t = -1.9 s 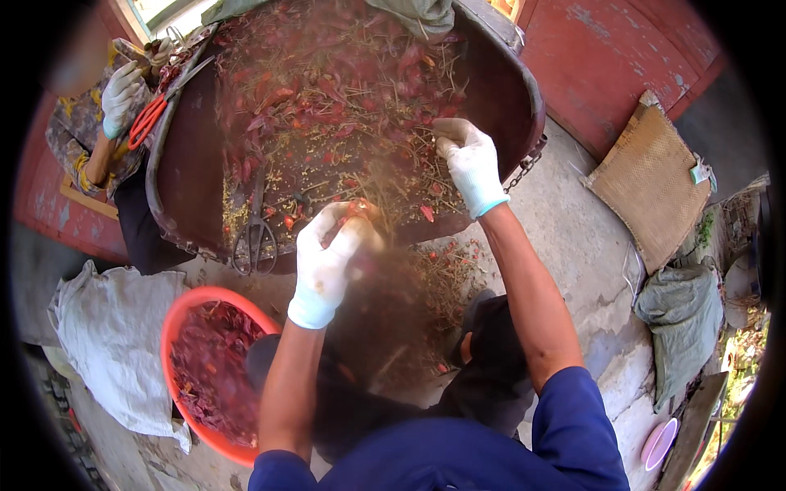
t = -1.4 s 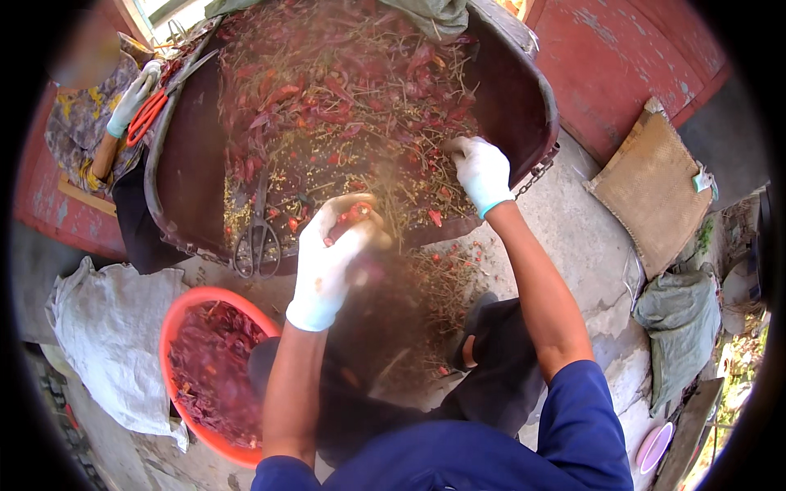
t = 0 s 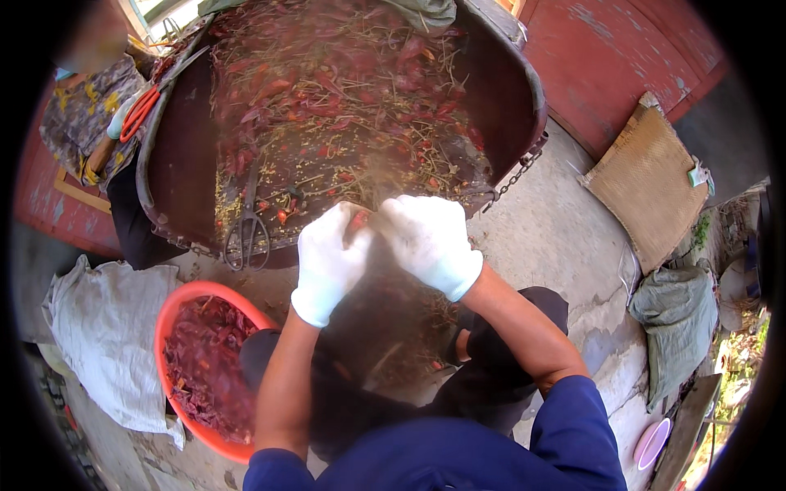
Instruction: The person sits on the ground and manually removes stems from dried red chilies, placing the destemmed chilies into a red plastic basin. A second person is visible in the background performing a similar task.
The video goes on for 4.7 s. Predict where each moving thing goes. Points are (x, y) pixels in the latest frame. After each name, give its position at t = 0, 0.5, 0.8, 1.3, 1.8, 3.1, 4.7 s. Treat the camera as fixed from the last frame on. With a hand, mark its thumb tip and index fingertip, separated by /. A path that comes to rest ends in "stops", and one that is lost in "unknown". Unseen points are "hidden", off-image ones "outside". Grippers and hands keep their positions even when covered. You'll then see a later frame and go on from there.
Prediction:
small handful of dried red chilies: (357, 221) (359, 226) (336, 212) (345, 212) (313, 248) hidden hidden
dried red chili: hidden hidden hidden hidden hidden (333, 268) (366, 225)
left hand: (363, 226)/(361, 216) (379, 233)/(375, 222) (356, 213)/(355, 201) (364, 219)/(359, 182) (332, 254)/(323, 210) (230, 318)/(223, 296) (279, 250)/(246, 208)
right hand: (375, 218)/(387, 218) (439, 140)/(432, 134) (392, 189)/(375, 187) (376, 224)/(364, 209) (345, 253)/(330, 243) (339, 271)/(327, 263) (373, 218)/(361, 212)

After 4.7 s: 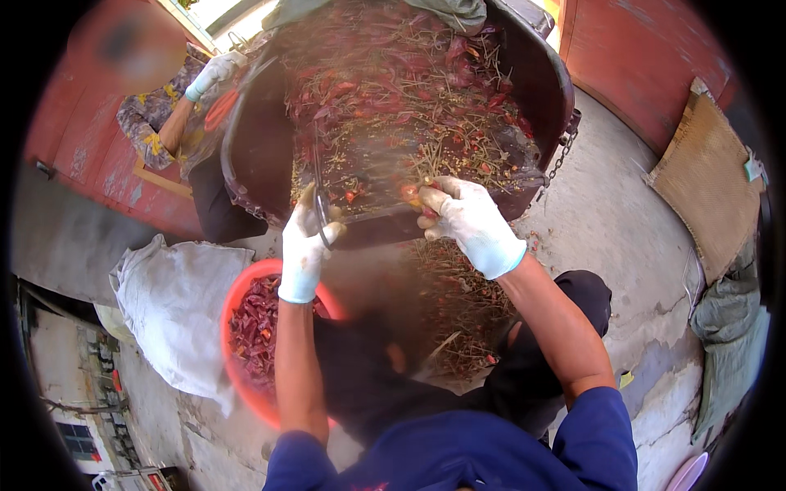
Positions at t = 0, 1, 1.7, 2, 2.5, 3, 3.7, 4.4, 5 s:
dark metal scissors: (319, 196) (402, 214) (407, 216) (407, 219) (405, 215) (407, 222) (419, 232) (434, 229) (377, 173)
dried red chili: (416, 199) (424, 211) (423, 211) (422, 213) (422, 202) (424, 223) (437, 226) (452, 230) (431, 199)
left hand: (341, 220)/(315, 187) (390, 235)/(390, 200) (396, 238)/(400, 207) (397, 237)/(400, 209) (401, 238)/(400, 221) (391, 238)/(394, 205) (404, 248)/(409, 228) (420, 247)/(422, 225) (371, 180)/(362, 162)
right hand: (421, 191)/(414, 189) (431, 211)/(420, 197) (426, 204)/(417, 199) (421, 201)/(415, 199) (422, 193)/(417, 195) (427, 223)/(422, 215) (432, 228)/(430, 223) (443, 230)/(443, 226) (434, 197)/(447, 192)

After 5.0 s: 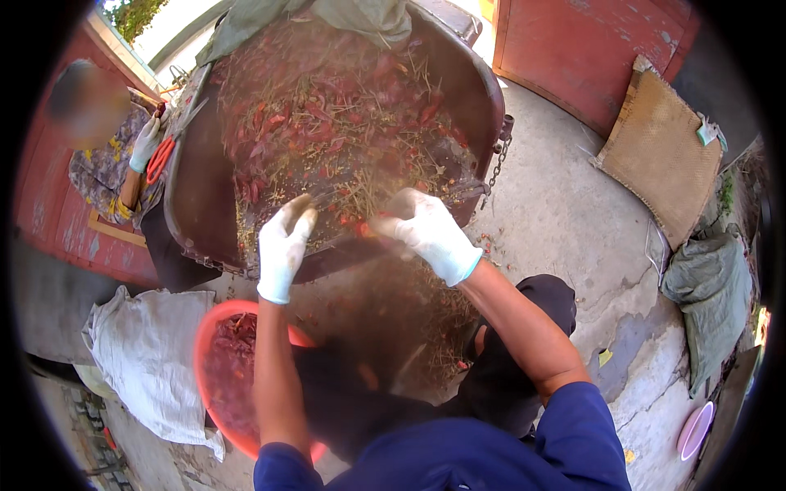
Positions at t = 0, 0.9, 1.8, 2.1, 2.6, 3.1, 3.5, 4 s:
dark metal scissors: (314, 206) (289, 218) stops
handful of dried red chilies: hidden (334, 223) (347, 227) (344, 222) (340, 230) (343, 219) (360, 220) hidden
left hand: (307, 215)/(298, 197) (316, 210)/(331, 200) (340, 197)/(354, 193) (329, 194)/(344, 197) (328, 204)/(342, 198) (347, 192)/(353, 190) (378, 213)/(365, 189) (377, 224)/(376, 217)
right hand: (369, 227)/(383, 218) (392, 176)/(388, 160) (402, 161)/(404, 153) (376, 183)/(363, 178) (437, 150)/(435, 144) (403, 161)/(404, 145) (378, 203)/(372, 192) (377, 217)/(372, 208)

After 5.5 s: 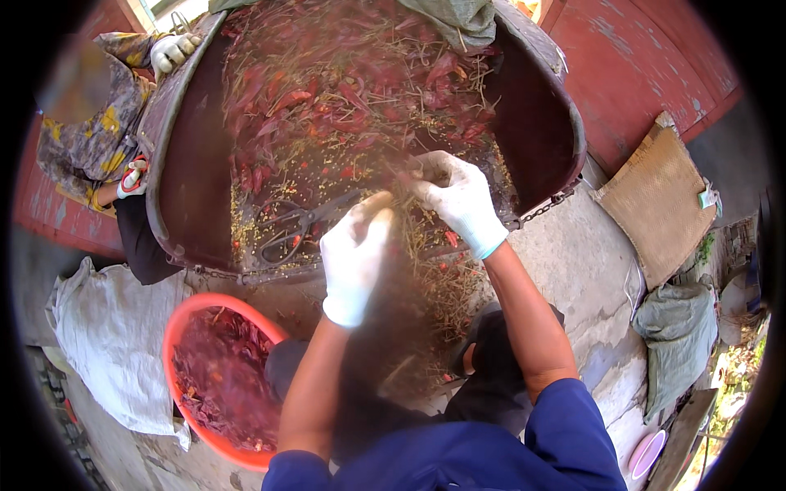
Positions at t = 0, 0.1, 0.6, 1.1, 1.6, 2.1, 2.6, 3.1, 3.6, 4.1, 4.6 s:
handful of dried red chilies: (367, 228) (368, 230) (379, 237) (387, 244) (395, 252) (352, 251) (348, 251) (359, 252) (366, 253) (347, 248) (355, 253)
left hand: (384, 213)/(382, 196) (385, 215)/(383, 197) (392, 226)/(385, 199) (393, 244)/(392, 232) (397, 235)/(396, 235) (355, 233)/(356, 211) (352, 228)/(351, 206) (369, 224)/(369, 221) (381, 230)/(382, 215) (364, 226)/(365, 220) (345, 222)/(358, 215)
right hand: (413, 183)/(415, 166) (412, 187)/(415, 173) (399, 207)/(399, 201) (399, 233)/(410, 230) (417, 192)/(406, 195) (427, 166)/(407, 146) (422, 163)/(421, 159) (420, 200)/(421, 185) (397, 231)/(392, 220) (374, 244)/(376, 245) (383, 220)/(366, 239)

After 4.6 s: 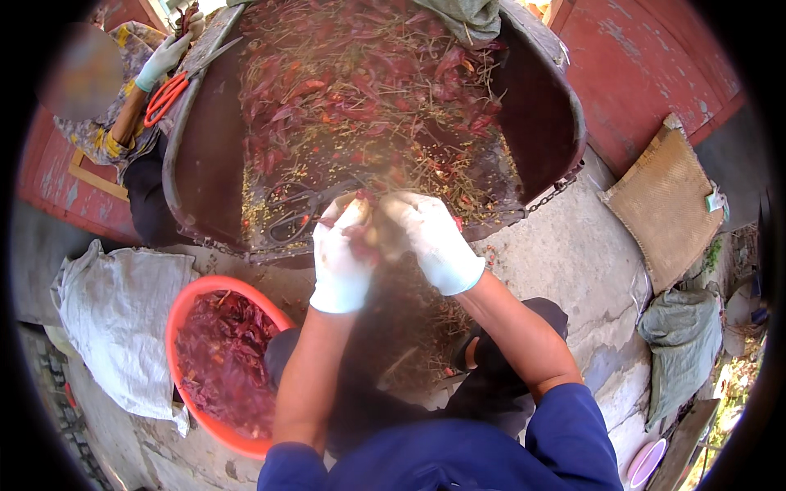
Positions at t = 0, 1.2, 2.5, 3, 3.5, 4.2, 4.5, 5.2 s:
dried red chili: hidden hidden (457, 217) (477, 208) (478, 215) (453, 221) (461, 219) (457, 228)
left hand: (354, 200)/(367, 195) (357, 207)/(366, 208) (206, 338)/(206, 328) (351, 246)/(347, 227) (347, 214)/(347, 200) (287, 224)/(286, 195) (291, 247)/(284, 216) (347, 237)/(328, 188)
right hand: (391, 199)/(374, 217) (378, 204)/(373, 210) (474, 206)/(462, 190) (490, 194)/(474, 177) (488, 198)/(476, 181) (466, 211)/(451, 194) (469, 211)/(456, 193) (463, 216)/(448, 205)

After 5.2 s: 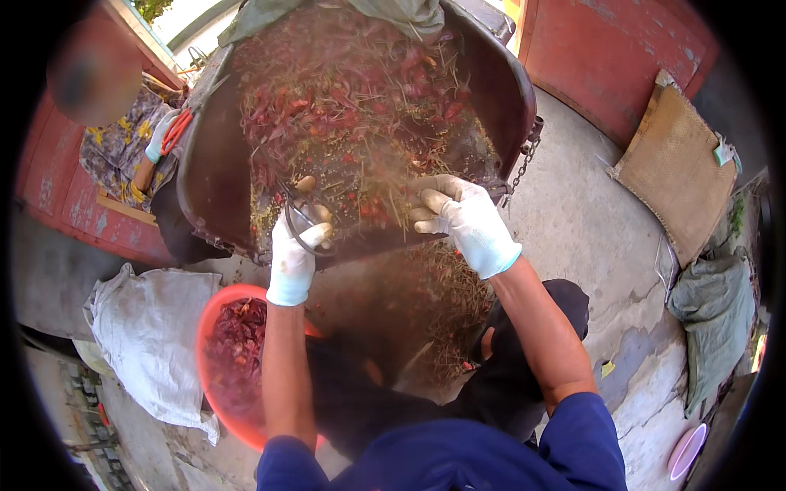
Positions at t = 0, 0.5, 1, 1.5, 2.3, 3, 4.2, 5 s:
dark metal scissors: (293, 206) (369, 224) (379, 229) (358, 214) (359, 216) (376, 223) (315, 189) (312, 198)
dried red chili: (425, 206) (404, 212) (395, 219) (381, 217) (381, 216) (395, 223) (398, 210) hidden
left hand: (327, 225)/(312, 188) (377, 239)/(374, 212) (386, 246)/(382, 216) (382, 226)/(371, 204) (369, 233)/(361, 202) (379, 241)/(380, 207) (310, 203)/(296, 189) (340, 226)/(341, 219)
right hand: (427, 193)/(415, 187) (407, 199)/(402, 190) (400, 199)/(396, 195) (392, 212)/(386, 209) (391, 208)/(384, 207) (398, 205)/(390, 204) (403, 212)/(399, 206) (376, 197)/(383, 163)

